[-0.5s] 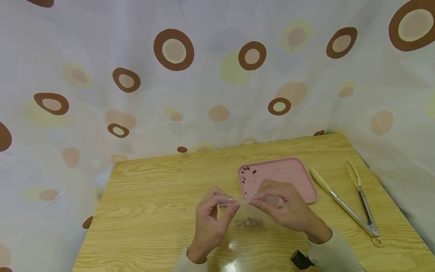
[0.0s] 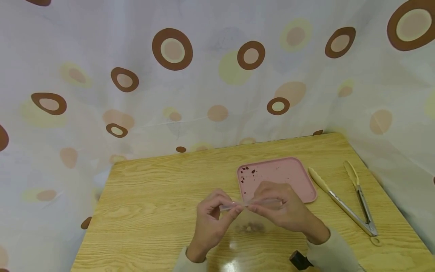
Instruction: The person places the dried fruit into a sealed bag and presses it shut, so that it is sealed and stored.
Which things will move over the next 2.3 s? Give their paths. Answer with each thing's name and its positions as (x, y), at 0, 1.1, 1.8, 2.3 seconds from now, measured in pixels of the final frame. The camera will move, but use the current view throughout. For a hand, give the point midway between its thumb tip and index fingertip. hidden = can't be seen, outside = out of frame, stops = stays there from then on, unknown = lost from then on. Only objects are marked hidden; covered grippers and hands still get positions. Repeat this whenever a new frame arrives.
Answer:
clear zip bag with dried fruit: (249, 220) (246, 219) (241, 221) (239, 227)
left hand: (243, 206) (240, 208) (222, 211) (220, 217)
right hand: (253, 206) (255, 206) (264, 206) (267, 210)

